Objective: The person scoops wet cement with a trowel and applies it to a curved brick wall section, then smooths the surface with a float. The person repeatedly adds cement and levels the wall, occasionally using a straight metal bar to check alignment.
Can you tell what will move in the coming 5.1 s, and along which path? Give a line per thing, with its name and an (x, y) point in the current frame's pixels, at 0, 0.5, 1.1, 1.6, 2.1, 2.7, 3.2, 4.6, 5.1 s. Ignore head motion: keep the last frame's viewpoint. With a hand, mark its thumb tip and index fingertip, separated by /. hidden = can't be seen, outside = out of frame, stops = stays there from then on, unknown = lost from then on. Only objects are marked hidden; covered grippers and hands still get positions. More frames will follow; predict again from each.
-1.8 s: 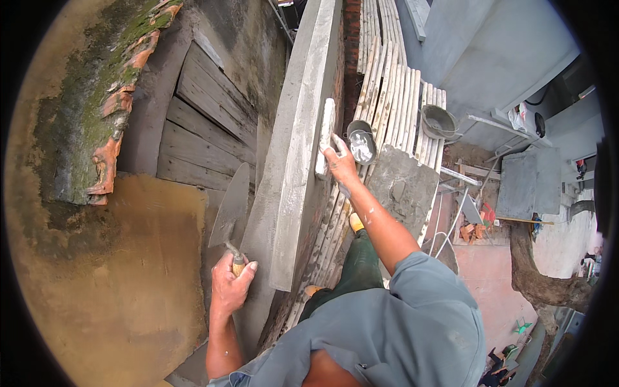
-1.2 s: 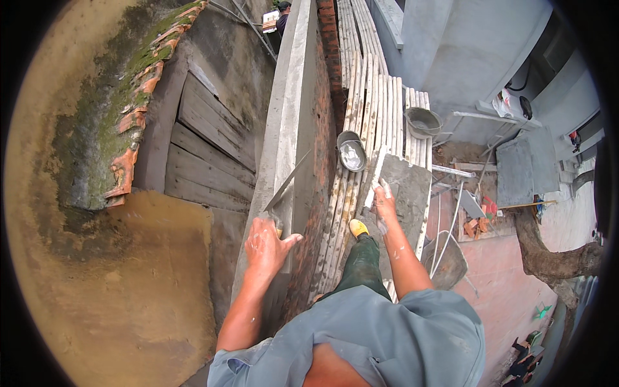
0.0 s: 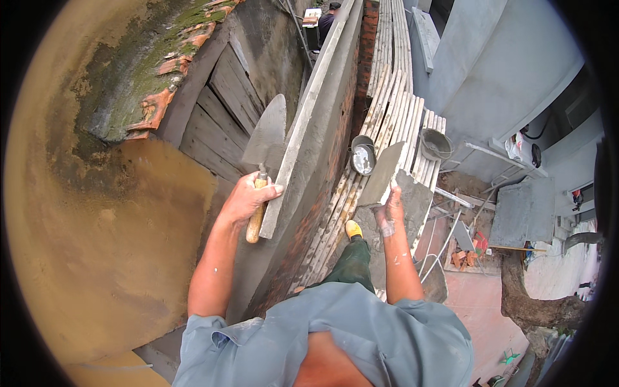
steel trowel with wooden handle: (264, 157) (263, 146) (255, 143) (116, 200) (91, 180) (95, 166) hidden hidden (128, 123)
white rectangular foam float: (382, 174) (330, 137) (325, 97) (178, 88) (146, 110) (229, 127) (392, 107) (393, 111) (435, 118)
long metal straightedge bar: (309, 102) (310, 92) (312, 87) (168, 115) (135, 128) (118, 138) hidden hidden (126, 99)
left hand: (281, 188)/(273, 185) (284, 181)/(279, 175) (273, 199)/(251, 194) (142, 252)/(131, 246) (106, 230)/(99, 226) (95, 171)/(88, 169) (94, 178)/(93, 177) unknown
right hand: (398, 183)/(383, 175) (353, 140)/(334, 132) (340, 97)/(317, 87) (185, 65)/(166, 70) (147, 83)/(140, 98) (248, 127)/(240, 118) (420, 124)/(400, 96) (417, 124)/(398, 100) (457, 139)/(441, 117)

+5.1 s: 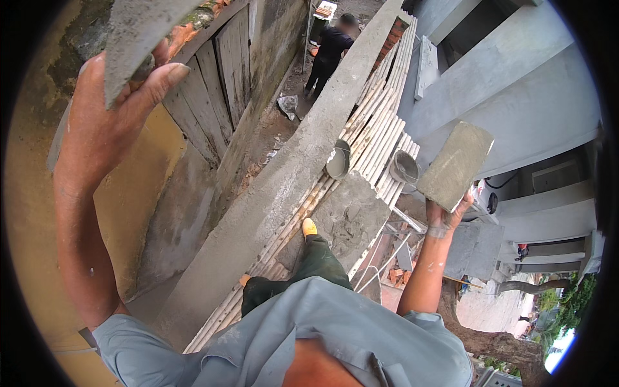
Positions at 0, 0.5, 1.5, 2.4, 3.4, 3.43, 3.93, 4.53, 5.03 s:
steel trowel with wooden handle: (140, 44) (371, 22) (423, 140) (407, 193) (420, 154) (420, 156) (424, 164) stops
white rectangular foam float: (455, 165) (457, 141) (442, 142) (423, 152) (339, 94) (344, 96) (349, 96) (366, 78) (369, 56)
left hand: (164, 66)/(148, 64) (403, 48)/(372, 46) (439, 135)/(429, 135) (404, 147)/(400, 119) (338, 124)/(326, 88) (341, 127)/(333, 91) (347, 122)/(345, 93) (363, 101)/(360, 78) (368, 75)/(361, 56)
right hand: (470, 191)/(458, 166) (468, 162)/(455, 145) (446, 157)/(430, 143) (416, 165)/(415, 158) (421, 150)/(412, 155) (423, 151)/(415, 156) (426, 158)/(420, 165) stops

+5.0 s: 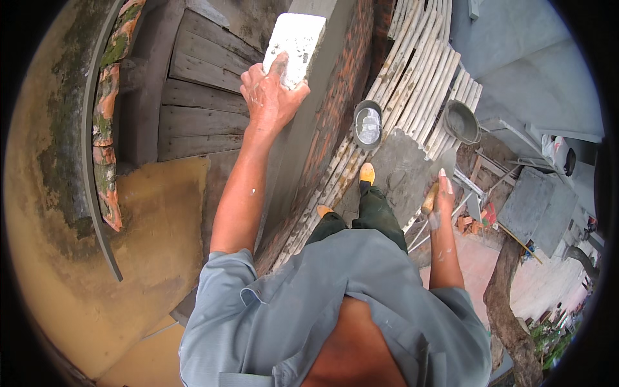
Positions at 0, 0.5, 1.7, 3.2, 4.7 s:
steel trowel with wooden handle: (439, 178) (449, 170) (455, 179) (437, 160) (412, 200)
white rectangular foam float: (293, 50) (279, 16) outside (283, 61) (254, 196)
left hand: (300, 86)/(282, 57) (293, 37)/(271, 18) outside (292, 92)/(272, 64) (265, 230)/(246, 204)
right hand: (441, 171)/(435, 176) (452, 163)/(443, 170) (458, 175)/(451, 181) (439, 152)/(433, 158) (414, 180)/(412, 186)

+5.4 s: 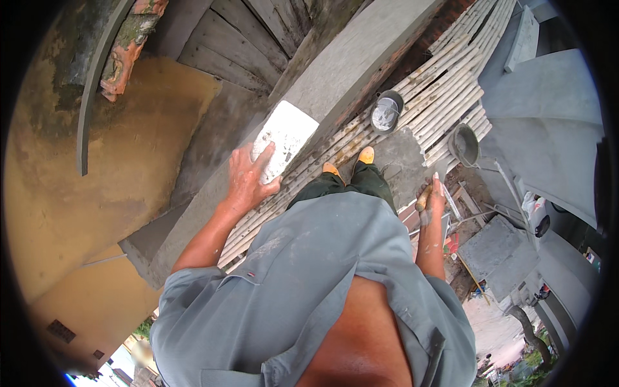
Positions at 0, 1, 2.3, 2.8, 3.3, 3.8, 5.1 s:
steel trowel with wooden handle: (427, 190) (427, 184) (425, 212) (446, 221) (450, 213) (434, 190) (387, 150)
white rectangular foam float: (283, 141) (268, 133) (471, 167) (480, 208) (467, 190) (455, 175) (406, 214)
left hand: (276, 181)/(274, 145) (263, 173)/(256, 139) (458, 167)/(460, 157) (477, 189)/(472, 199) (445, 178)/(444, 183) (447, 173)/(448, 180) (382, 149)/(378, 144)
right hand: (436, 174)/(429, 181) (434, 170)/(428, 176) (444, 207)/(432, 195) (468, 212)/(460, 200) (469, 202)/(464, 196) (456, 189)/(451, 181) (407, 218)/(404, 218)

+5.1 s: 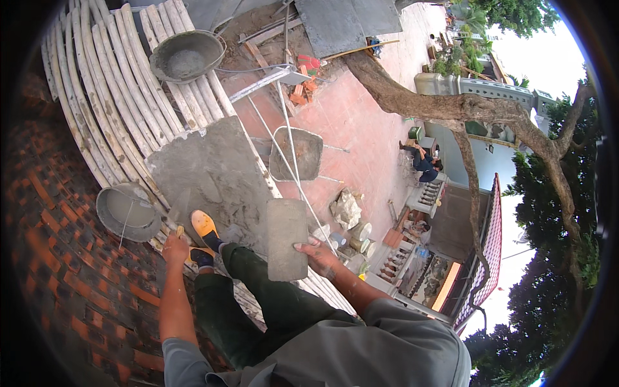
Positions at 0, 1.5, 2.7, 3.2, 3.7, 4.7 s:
steel trowel with wooden handle: (182, 224) (210, 197) (150, 359) hidden hidden hidden
white rectangular foam float: (287, 239) (279, 229) (209, 163) (143, 320) hidden outside
left hand: (182, 238)/(176, 238) (206, 212)/(202, 213) outside/(191, 381) unknown
right hand: (296, 247)/(292, 238) (287, 234)/(286, 227) (243, 180)/(224, 145) (206, 355)/(136, 272) unknown

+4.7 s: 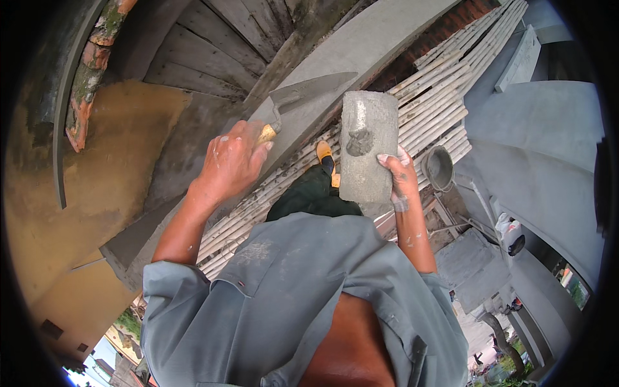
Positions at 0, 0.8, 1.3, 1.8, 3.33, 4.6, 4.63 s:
steel trowel with wooden handle: (287, 104) (289, 106) (303, 106) (303, 95) (327, 67) (399, 234) (401, 236)
white rectangular foam float: (368, 146) (400, 157) (398, 157) (400, 158) (404, 157) (463, 276) (461, 278)
left hand: (266, 147)/(263, 126) (262, 149)/(259, 133) (267, 139)/(254, 141) (269, 128)/(255, 132) (289, 93)/(274, 102) (385, 234)/(387, 222) (389, 234)/(392, 221)
right hand: (381, 158)/(378, 140) (411, 171)/(409, 152) (410, 171)/(408, 154) (411, 171)/(409, 155) (413, 171)/(411, 153) (463, 281)/(460, 280) (462, 283)/(459, 281)

